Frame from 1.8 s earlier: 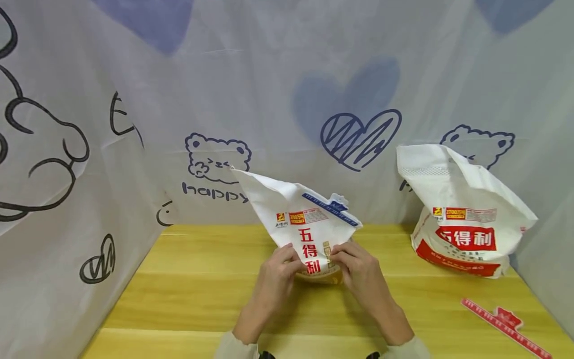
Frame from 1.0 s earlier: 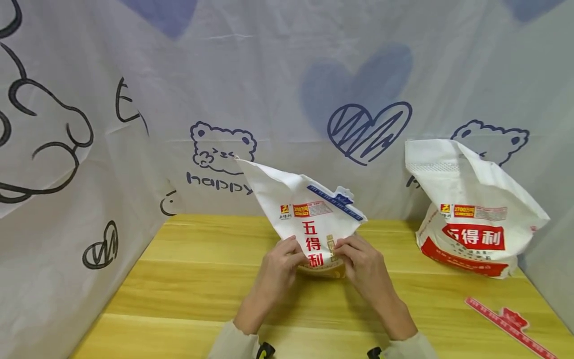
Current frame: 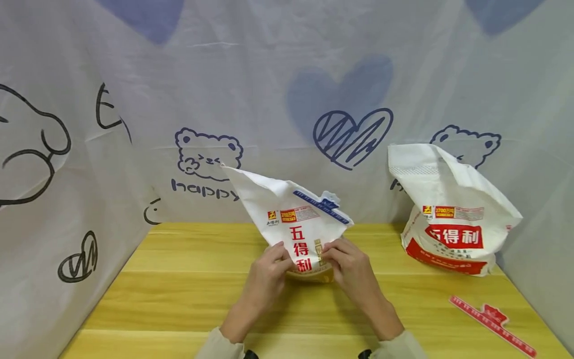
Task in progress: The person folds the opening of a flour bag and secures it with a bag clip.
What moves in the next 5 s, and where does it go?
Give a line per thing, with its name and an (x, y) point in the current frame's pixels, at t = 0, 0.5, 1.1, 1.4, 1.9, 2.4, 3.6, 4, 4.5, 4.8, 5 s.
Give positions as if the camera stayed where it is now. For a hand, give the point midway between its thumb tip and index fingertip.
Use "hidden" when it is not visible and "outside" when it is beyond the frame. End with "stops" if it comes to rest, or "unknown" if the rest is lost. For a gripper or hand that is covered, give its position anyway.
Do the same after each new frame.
white and gold flour bag with blue clip: (298, 227) (298, 228) (296, 227) (280, 227) (252, 226) (223, 226) (181, 222) (180, 221) (181, 218) (183, 218) (184, 221)
left hand: (287, 261) (287, 261) (283, 262) (268, 263) (243, 262) (221, 262) (180, 252) (177, 252) (182, 254) (202, 251) (217, 249)
right hand: (321, 254) (320, 254) (318, 253) (304, 253) (278, 251) (254, 249) (213, 241) (211, 241) (213, 242) (235, 241) (249, 240)

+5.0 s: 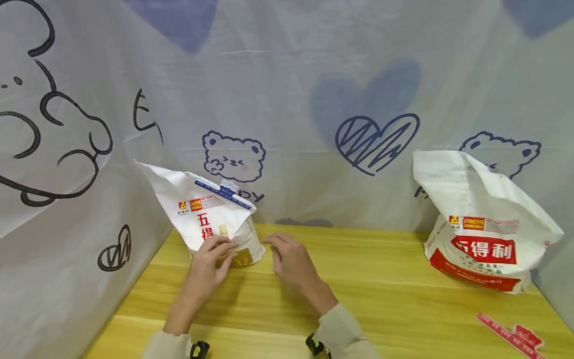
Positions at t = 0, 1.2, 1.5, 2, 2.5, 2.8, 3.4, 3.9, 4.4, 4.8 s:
left hand: (237, 247) (338, 241) (360, 240) (397, 243) (424, 246) (442, 250) (466, 253) stops
right hand: (268, 241) (371, 244) (395, 245) (435, 249) (472, 254) (487, 257) (491, 263) (485, 265) stops

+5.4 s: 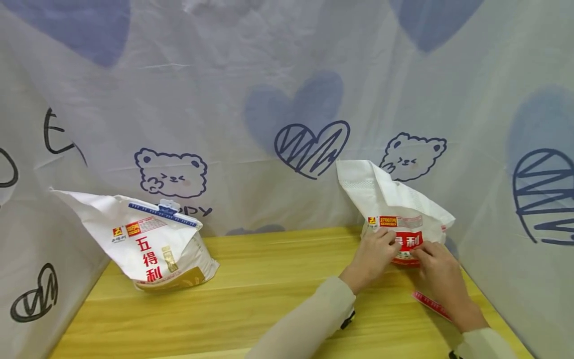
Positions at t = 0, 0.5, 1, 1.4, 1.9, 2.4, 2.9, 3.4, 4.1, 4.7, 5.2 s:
white and red flour bag: (395, 218) (379, 219) (359, 222) (338, 226) (314, 230) (294, 234) (279, 238) (273, 238) (273, 234) stops
left hand: (387, 242) (373, 244) (354, 247) (335, 251) (312, 255) (293, 259) (276, 266) (269, 267) (267, 267) (258, 220) (267, 199)
right hand: (409, 253) (393, 254) (375, 256) (356, 258) (334, 262) (314, 266) (300, 271) (294, 274) (293, 270) (317, 227) (304, 214)

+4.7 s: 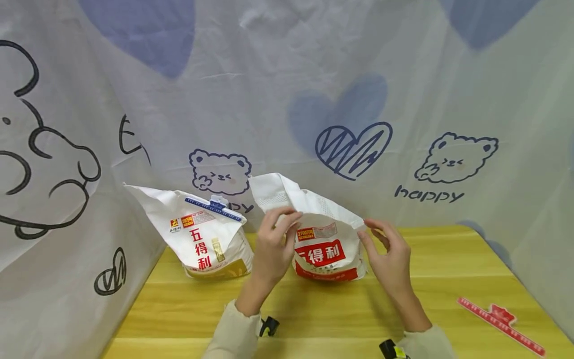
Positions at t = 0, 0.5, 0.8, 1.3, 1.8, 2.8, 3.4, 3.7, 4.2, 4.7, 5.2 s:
red bag clip: (500, 323) (500, 323) (500, 323) (500, 323) (500, 323) (486, 314) (490, 317) (489, 318) (481, 304) (468, 290) (443, 268)
left hand: (300, 217) (308, 197) (308, 196) (310, 195) (310, 194) (308, 195) (307, 195) stops
right hand: (357, 225) (344, 213) (346, 216) (360, 223) (406, 254) (467, 304) (478, 308) (481, 306) (474, 291) (458, 274) (437, 257)

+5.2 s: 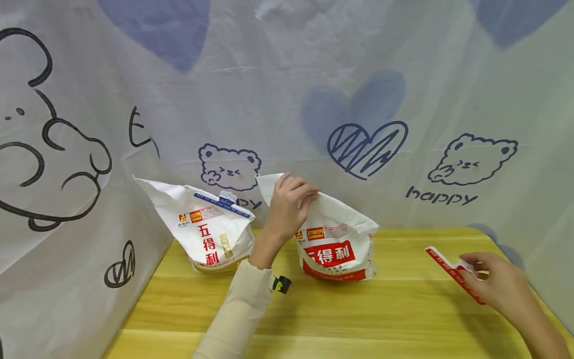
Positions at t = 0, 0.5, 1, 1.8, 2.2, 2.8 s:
red bag clip: (457, 273) (433, 245) (406, 222) (372, 205) (357, 205) (347, 209)
right hand: (449, 261) (430, 233) (404, 214) (374, 197) (361, 196) (349, 200)

